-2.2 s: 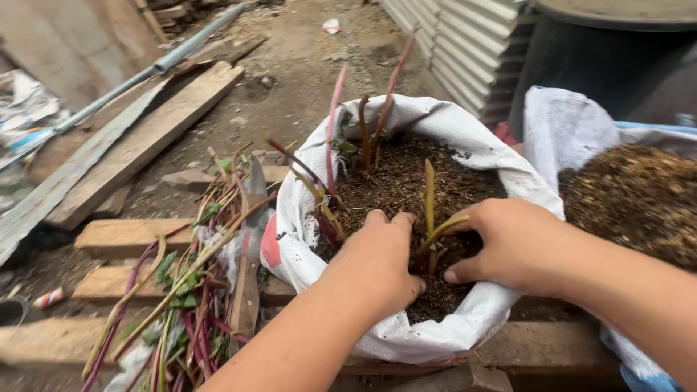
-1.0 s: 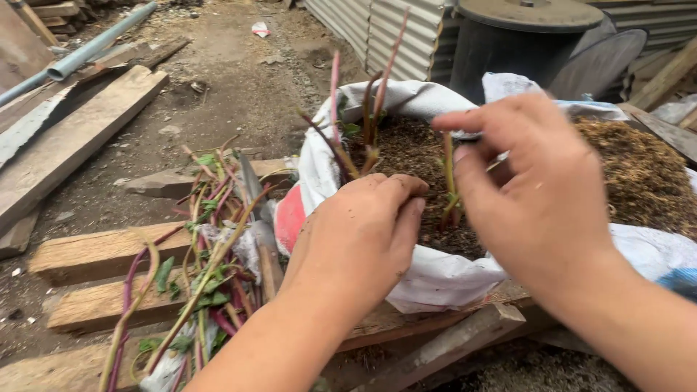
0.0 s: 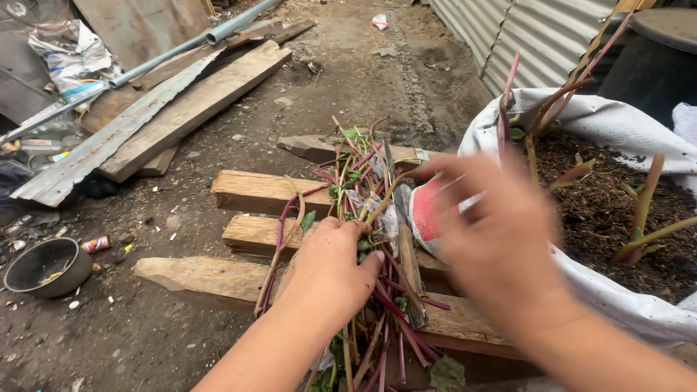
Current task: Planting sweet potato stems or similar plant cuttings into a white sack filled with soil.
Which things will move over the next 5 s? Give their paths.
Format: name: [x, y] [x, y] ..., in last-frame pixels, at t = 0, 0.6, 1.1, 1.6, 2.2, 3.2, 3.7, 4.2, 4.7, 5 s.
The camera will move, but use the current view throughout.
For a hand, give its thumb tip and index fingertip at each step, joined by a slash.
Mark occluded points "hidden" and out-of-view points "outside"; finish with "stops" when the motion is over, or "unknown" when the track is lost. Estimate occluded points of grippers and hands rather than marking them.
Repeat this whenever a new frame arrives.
yellow-green cutting with pinkish base: [279, 248] [279, 248] [279, 248] [279, 248] [279, 248] [268, 245] [240, 230] [209, 215] [328, 137] [375, 102]
long curved purple cutting: [282, 220] [282, 220] [282, 220] [282, 220] [282, 220] [282, 220] [282, 220] [208, 182] [340, 93] [379, 71]
left hand: [377, 259]/[363, 227] [395, 214]/[390, 207] [382, 216]/[379, 211] [388, 218]/[384, 214] [365, 238]/[361, 220] [271, 248]/[265, 240] [254, 235]/[254, 237] [220, 231]/[232, 231] [325, 157]/[344, 154] [367, 131]/[382, 122]
right hand: [437, 194]/[432, 172] [571, 201]/[549, 172] [550, 173]/[543, 168] [556, 253]/[549, 241] [551, 110]/[543, 97] [386, 246]/[382, 229] [382, 246]/[379, 230] [391, 252]/[386, 242] [384, 211]/[376, 202] [399, 189]/[389, 185]

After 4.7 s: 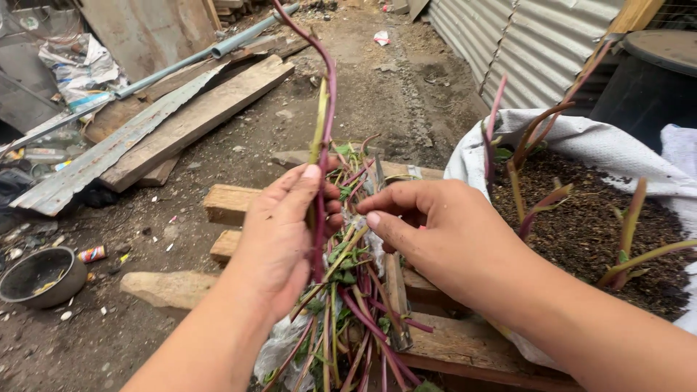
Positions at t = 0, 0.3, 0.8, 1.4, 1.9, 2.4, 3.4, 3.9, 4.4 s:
yellow-green cutting with pinkish base: [316, 152] [365, 118] [267, 204] [263, 269] [268, 242] [319, 153] [562, 25] [659, 11] outside
long curved purple cutting: [330, 109] [368, 88] [276, 178] [271, 231] [269, 215] [305, 102] [510, 29] [655, 20] [672, 21]
left hand: [314, 171]/[333, 167] [354, 147]/[369, 138] [276, 209]/[277, 218] [255, 266]/[262, 262] [277, 254]/[278, 250] [326, 169]/[332, 155] [501, 102]/[499, 91] [573, 57]/[568, 51] [688, 78]/[667, 73]
right hand: [370, 225]/[364, 215] [385, 204]/[376, 199] [409, 269]/[412, 257] [393, 288]/[408, 251] [386, 250]/[390, 226] [357, 224]/[356, 217] [514, 148]/[494, 146] [666, 83]/[637, 79] [677, 128]/[647, 126]

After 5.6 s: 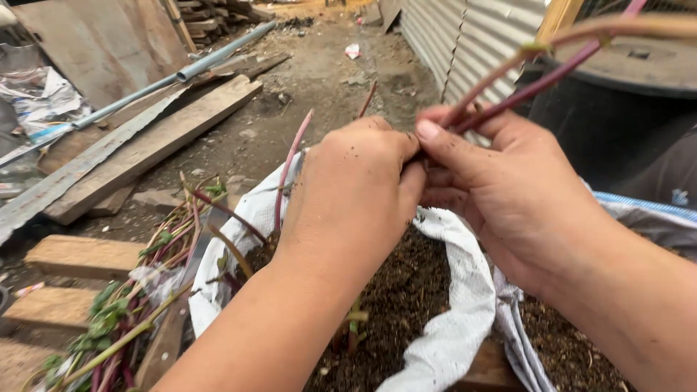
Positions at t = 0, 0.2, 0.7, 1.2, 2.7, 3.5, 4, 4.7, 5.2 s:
yellow-green cutting with pinkish base: [523, 54] [521, 74] [450, 143] [388, 177] [315, 152] [291, 152] [292, 170] [348, 197] [350, 201]
long curved purple cutting: [555, 74] [555, 81] [494, 111] [412, 131] [346, 135] [332, 141] [323, 149] [393, 185] [397, 178]
left hand: [418, 164]/[414, 151] [384, 148]/[385, 132] [361, 220]/[362, 208] [347, 269]/[342, 247] [323, 256]/[316, 235] [317, 256]/[313, 240] [318, 242]/[314, 228] [317, 284]/[324, 274] [334, 290]/[331, 271]
right hand: [434, 130]/[422, 127] [432, 136]/[422, 144] [395, 189]/[393, 202] [347, 232]/[350, 235] [335, 293]/[342, 273] [330, 308]/[345, 295] [328, 322]/[329, 293] [349, 284]/[347, 248] [354, 290]/[338, 256]

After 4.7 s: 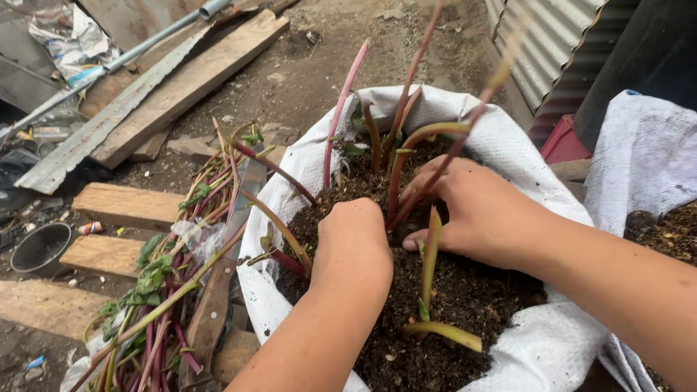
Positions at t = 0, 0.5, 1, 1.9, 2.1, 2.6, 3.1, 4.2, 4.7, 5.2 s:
left hand: [365, 247]/[372, 237] [387, 256]/[382, 234] [402, 273]/[378, 224] [373, 250]/[377, 241] [371, 252]/[376, 241] [374, 255]/[379, 240] [339, 233]/[364, 212] [299, 190]/[298, 184] [277, 179]/[284, 171] [273, 175]/[288, 155]
right hand: [404, 250]/[400, 209] [407, 256]/[387, 217] [400, 252]/[382, 207] [401, 250]/[396, 233] [402, 250]/[394, 231] [416, 234]/[407, 215] [416, 231]/[411, 208] [435, 99]/[413, 100] [318, 155]/[302, 144] [327, 182]/[323, 197]

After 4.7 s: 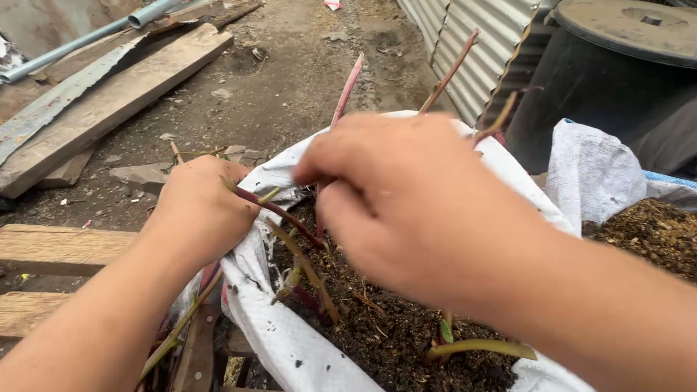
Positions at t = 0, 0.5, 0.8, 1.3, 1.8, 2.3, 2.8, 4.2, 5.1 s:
left hand: [253, 205]/[258, 195] [251, 202]/[265, 180] [252, 204]/[267, 188] [260, 207]/[279, 190] [272, 211]/[275, 218] [126, 153]/[152, 146] [62, 180]/[50, 113] outside outside
right hand: [330, 191]/[308, 177] [313, 210]/[307, 224] [302, 209]/[311, 214] [294, 188]/[290, 204] [327, 215]/[321, 217] [497, 162]/[455, 156] [478, 288]/[459, 233] [449, 194]/[439, 159] [502, 234]/[461, 227]

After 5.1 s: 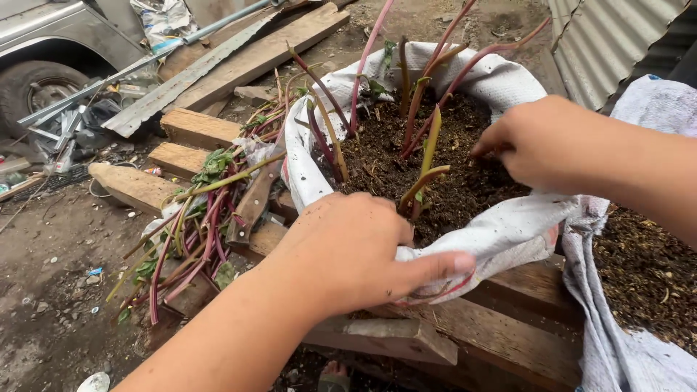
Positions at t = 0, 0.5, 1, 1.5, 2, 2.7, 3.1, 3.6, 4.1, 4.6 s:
long thin pink cutting: hidden hidden hidden hidden [210, 161] [199, 163] [194, 175] [198, 182] stops
left hand: [462, 270]/[381, 278] [388, 170]/[390, 163] [243, 146]/[244, 136] [239, 200]/[245, 185] [199, 187]/[210, 188] [203, 186]/[204, 196] [183, 189]/[199, 197] [205, 182]/[210, 175] [206, 221]/[211, 194] [205, 221]/[208, 200]
right hand: [512, 157]/[480, 155] [487, 124]/[484, 100] [342, 75]/[339, 50] [210, 159]/[197, 133] [253, 226]/[255, 211] [243, 242]/[251, 223] [245, 251]/[250, 230] [245, 242]/[252, 226] [242, 246]/[258, 231] [253, 247]/[265, 227]

